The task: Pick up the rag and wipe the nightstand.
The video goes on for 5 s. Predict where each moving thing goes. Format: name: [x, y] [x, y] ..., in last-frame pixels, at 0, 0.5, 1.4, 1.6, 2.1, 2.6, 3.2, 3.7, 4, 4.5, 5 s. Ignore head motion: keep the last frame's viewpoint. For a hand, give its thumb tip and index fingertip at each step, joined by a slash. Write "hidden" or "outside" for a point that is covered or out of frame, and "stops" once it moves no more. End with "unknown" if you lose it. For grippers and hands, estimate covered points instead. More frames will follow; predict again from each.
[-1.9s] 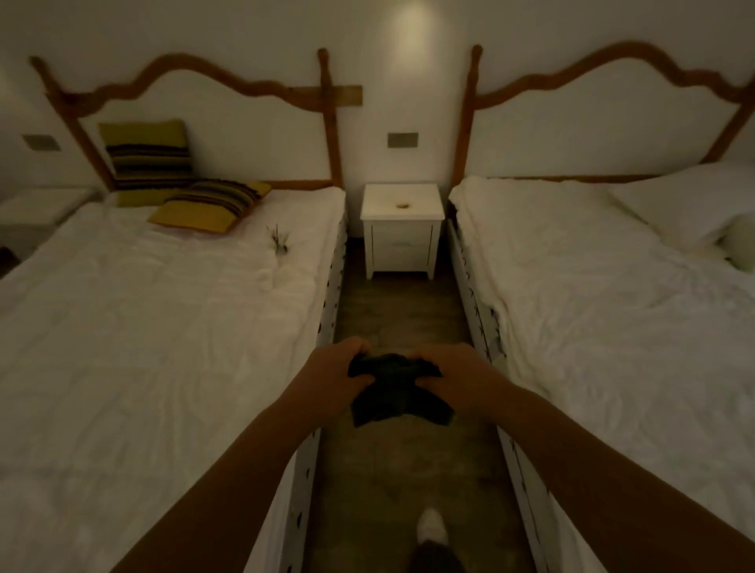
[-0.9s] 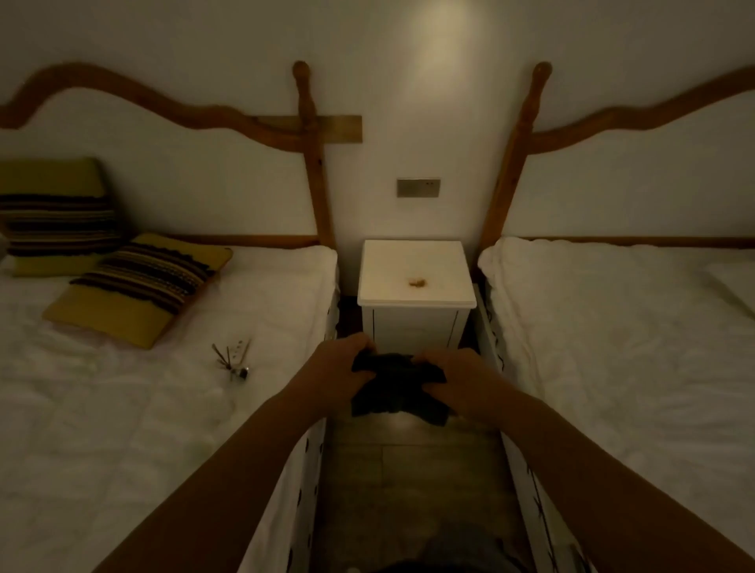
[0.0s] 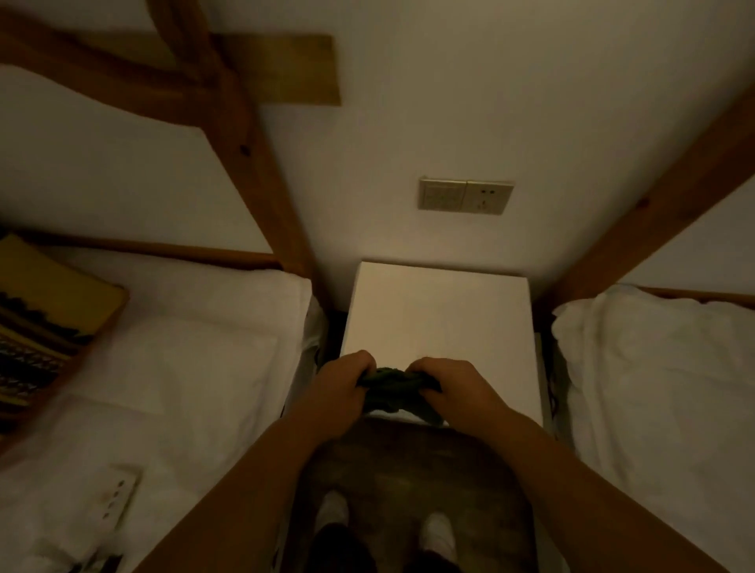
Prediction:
dark green rag: [398, 391] [390, 296] [390, 288] [389, 305] [372, 402] [441, 312] [395, 385] [426, 371] [496, 335] [413, 396] [512, 357]
left hand: [363, 381]/[369, 385] [370, 304]/[375, 302] [371, 363]/[362, 338] [369, 359]/[361, 336] [371, 350]/[365, 332] [390, 339]/[379, 318] [388, 338]/[381, 325] [397, 353]/[395, 333] [399, 354]/[403, 334] stops
right hand: [421, 385]/[406, 377] [408, 305]/[402, 294] [373, 304]/[377, 281] [375, 323]/[376, 301] [367, 431]/[351, 417] [438, 316]/[443, 300] [392, 403]/[384, 377] [426, 372]/[421, 351] [487, 343]/[497, 323] [412, 414]/[412, 388] [512, 366]/[523, 343]

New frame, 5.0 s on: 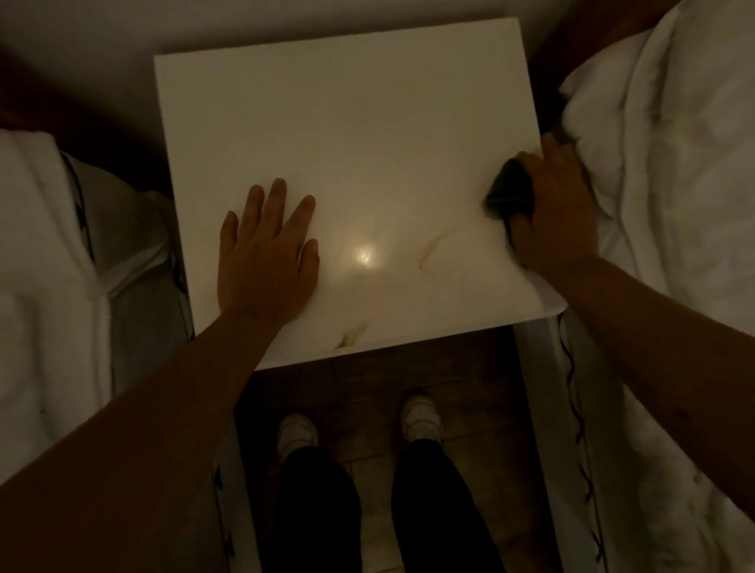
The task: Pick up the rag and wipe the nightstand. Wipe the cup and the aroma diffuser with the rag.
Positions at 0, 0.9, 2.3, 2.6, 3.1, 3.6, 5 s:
dark green rag: [510, 191] [492, 210] [454, 256] [410, 288] [196, 353] outside outside
left hand: [308, 240]/[301, 196] [309, 242]/[301, 198] [201, 347]/[181, 310] [201, 353]/[182, 316] [161, 368]/[173, 342] outside outside
right hand: [513, 209]/[528, 158] [495, 167]/[508, 123] [436, 256]/[458, 228] [391, 309]/[421, 265] [219, 387]/[188, 335] outside outside

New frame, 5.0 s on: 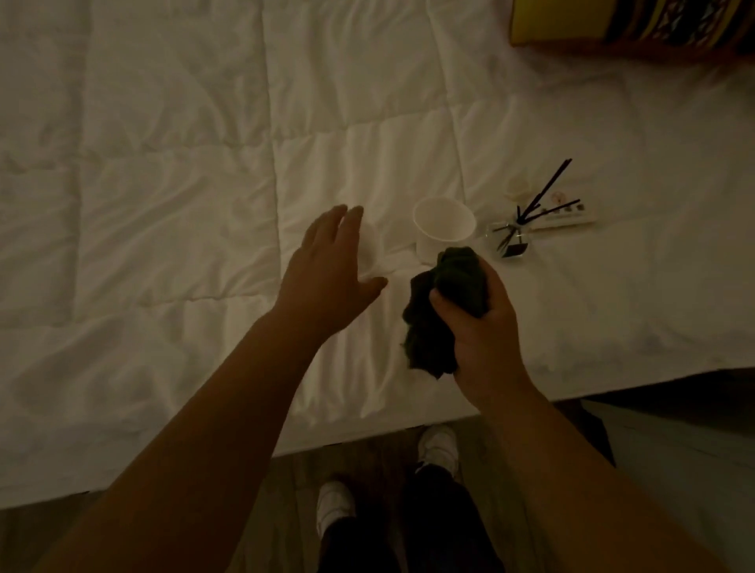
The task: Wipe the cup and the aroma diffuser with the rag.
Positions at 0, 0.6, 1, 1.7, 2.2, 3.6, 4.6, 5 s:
dark green rag: [442, 310] [332, 251] [332, 262] [333, 235] [302, 240] [345, 269] [362, 275] [434, 276]
white cup: [354, 246] [313, 263] [292, 257] [293, 260] [286, 213] [280, 226] [316, 213] [320, 230]
left hand: [386, 282]/[352, 206] [342, 288]/[312, 218] [282, 237]/[273, 205] [256, 257]/[275, 242] [244, 217]/[291, 219] [271, 226]/[245, 187] [327, 223]/[286, 183] [351, 255]/[325, 190]
right hand: [429, 292]/[456, 250] [312, 255]/[314, 214] [324, 219]/[319, 198] [331, 191]/[308, 180] [291, 197]/[311, 178] [326, 196]/[314, 211] [369, 216]/[320, 219] [473, 229]/[438, 219]

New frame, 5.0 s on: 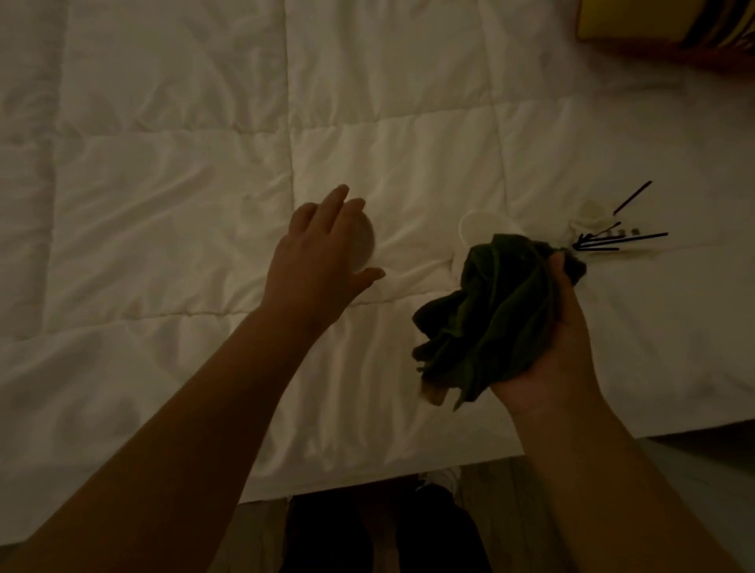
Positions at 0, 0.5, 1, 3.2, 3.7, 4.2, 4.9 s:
dark green rag: [493, 313] [567, 348] [547, 275] hidden [519, 278] [549, 269] [547, 313]
white cup: [484, 234] [484, 234] [474, 270] [466, 257] [467, 295] [489, 271] [504, 281]
left hand: [383, 274]/[358, 196] [532, 266]/[507, 187] [525, 289]/[501, 225] [432, 241]/[451, 252] [494, 319]/[466, 215] [534, 326]/[509, 204] [543, 310]/[495, 221]
right hand: [549, 262]/[502, 244] [629, 312]/[583, 287] [545, 257]/[561, 214] unknown

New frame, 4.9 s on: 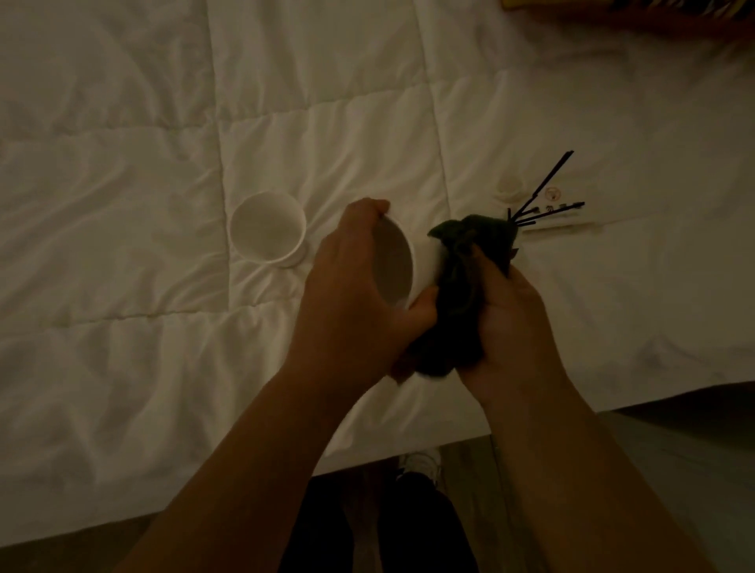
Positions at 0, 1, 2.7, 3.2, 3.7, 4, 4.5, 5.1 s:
dark green rag: [460, 293] [608, 326] [569, 241] [579, 232] [589, 224] [574, 229] [644, 256] [720, 252]
white cup: [403, 262] [373, 207] stops
reed aroma diffuser with white flower: [517, 217] [499, 234] [596, 131] [632, 146] [599, 188] [579, 171] [490, 203] [502, 204]
left hand: [443, 290]/[392, 201] [519, 253]/[476, 214] [610, 134]/[626, 109] [626, 167]/[647, 114] [608, 185]/[597, 152] [589, 176]/[595, 131] [494, 205]/[491, 186] [598, 235]/[570, 201]
right hand: [462, 252]/[445, 241] [655, 293]/[626, 267] [622, 159]/[531, 166] unknown

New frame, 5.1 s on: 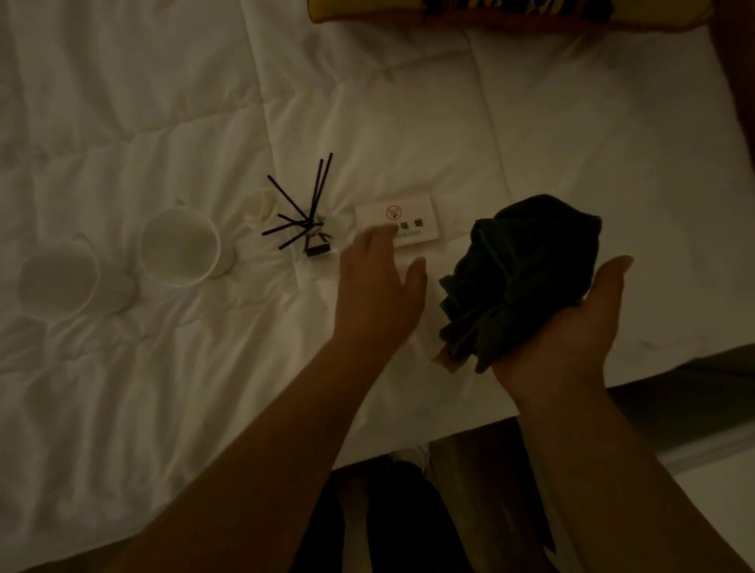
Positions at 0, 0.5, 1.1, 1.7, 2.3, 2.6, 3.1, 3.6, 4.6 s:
dark green rag: [519, 274] [529, 284] [420, 244] [419, 240] [505, 238] [489, 253] [436, 254] [509, 232] [519, 326]
white no-smoking sign: [398, 221] [442, 253] [449, 193] [432, 196] [445, 247] [427, 281] [385, 270] [448, 313] [440, 218]
left hand: [417, 259]/[394, 223] [426, 240]/[418, 254] [377, 201]/[443, 200] [396, 214]/[437, 208] [435, 207]/[467, 188] [397, 235]/[441, 220] [399, 253]/[421, 221] [442, 307]/[444, 284] [406, 221]/[417, 205]
right hand: [606, 261]/[531, 229] [546, 253]/[537, 234] [406, 274]/[445, 216] [414, 253]/[426, 211] [538, 202]/[524, 176] [489, 238]/[502, 211] [433, 238]/[440, 213] [521, 205]/[527, 192] [524, 324]/[525, 308]

